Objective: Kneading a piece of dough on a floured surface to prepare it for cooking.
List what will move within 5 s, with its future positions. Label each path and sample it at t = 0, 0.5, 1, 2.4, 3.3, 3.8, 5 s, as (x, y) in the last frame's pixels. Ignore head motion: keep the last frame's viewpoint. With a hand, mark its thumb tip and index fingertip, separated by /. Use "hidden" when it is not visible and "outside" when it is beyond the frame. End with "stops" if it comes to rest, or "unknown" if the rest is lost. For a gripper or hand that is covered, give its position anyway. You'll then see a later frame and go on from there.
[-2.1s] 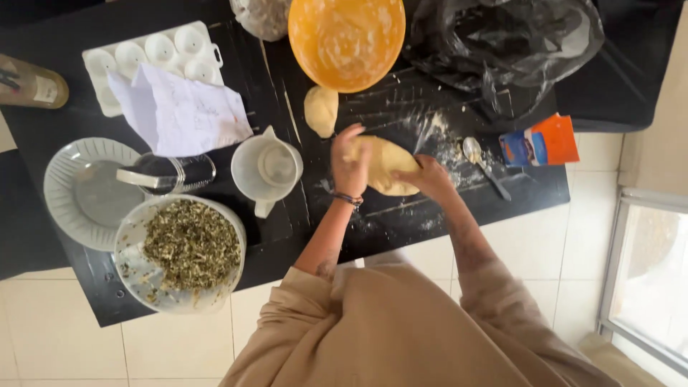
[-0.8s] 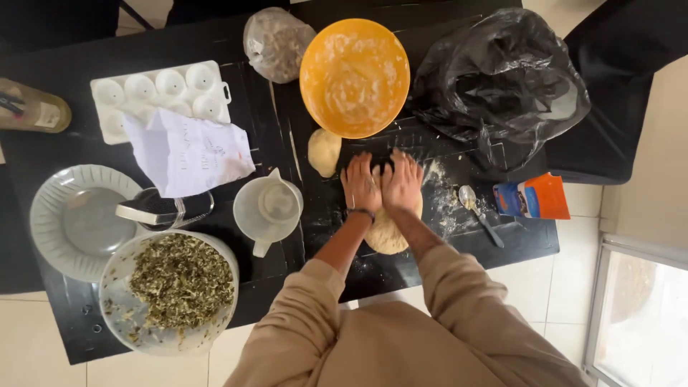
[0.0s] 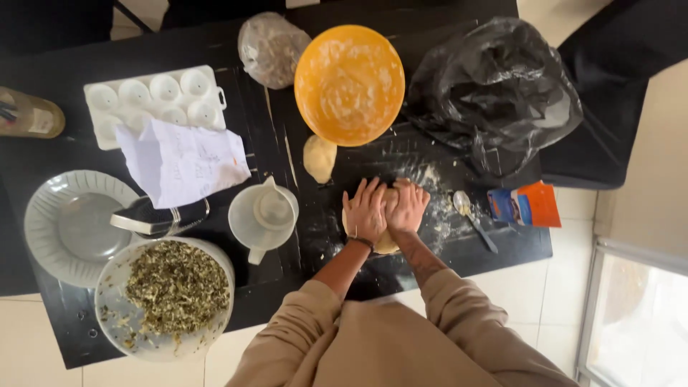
large piece of dough: (380, 219) (379, 211) (383, 175) (381, 214) (389, 211) (389, 221) (383, 173)
left hand: (386, 202)/(382, 186) (380, 202)/(385, 195) (393, 150)/(388, 139) (350, 180)/(349, 180) (381, 175)/(383, 174) (386, 196)/(371, 167) (380, 126)/(385, 120)
right hand: (394, 188)/(396, 179) (395, 202)/(393, 200) (400, 148)/(405, 155) (372, 194)/(375, 186) (382, 220)/(386, 206) (375, 180)/(381, 160) (402, 138)/(412, 142)

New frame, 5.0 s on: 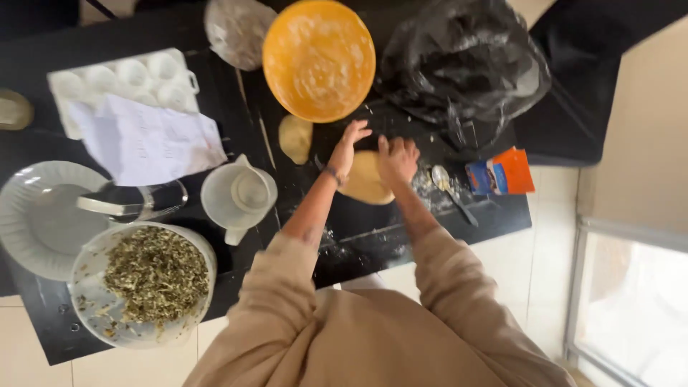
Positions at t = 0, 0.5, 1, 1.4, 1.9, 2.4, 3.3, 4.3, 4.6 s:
large piece of dough: (367, 177) (362, 188) (363, 190) (382, 204) (369, 200) (365, 184) (362, 191) (358, 197) (343, 193)
left hand: (360, 132)/(366, 127) (354, 195)/(354, 197) (359, 202)/(344, 194) (369, 214)/(368, 190) (358, 208)/(346, 182) (360, 187)/(335, 176) (344, 182)/(332, 182) (376, 222)/(370, 210) (373, 224)/(370, 210)
right hand: (383, 143)/(393, 146) (367, 203)/(380, 211) (340, 168)/(348, 153) (394, 192)/(396, 189) (359, 173)/(363, 160) (375, 153)/(384, 136) (379, 190)/(391, 178) (401, 116)/(414, 108) (380, 95)/(393, 96)

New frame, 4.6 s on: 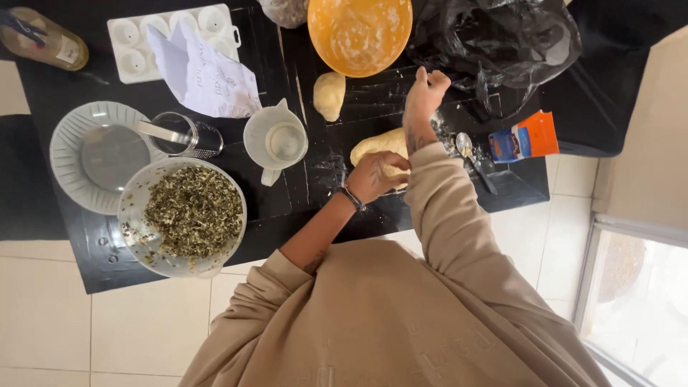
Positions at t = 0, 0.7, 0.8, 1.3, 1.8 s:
large piece of dough: (385, 154) (385, 154) (385, 154) (393, 163) (401, 161)
left hand: (409, 180)/(408, 168) (425, 241)/(418, 232) (425, 240)/(423, 231) (286, 101)/(244, 76) (256, 66)/(246, 61)
right hand: (423, 68)/(435, 71) (417, 47)/(420, 46) (380, 71)/(382, 63) (411, 152)/(419, 144) (419, 157)/(424, 146)

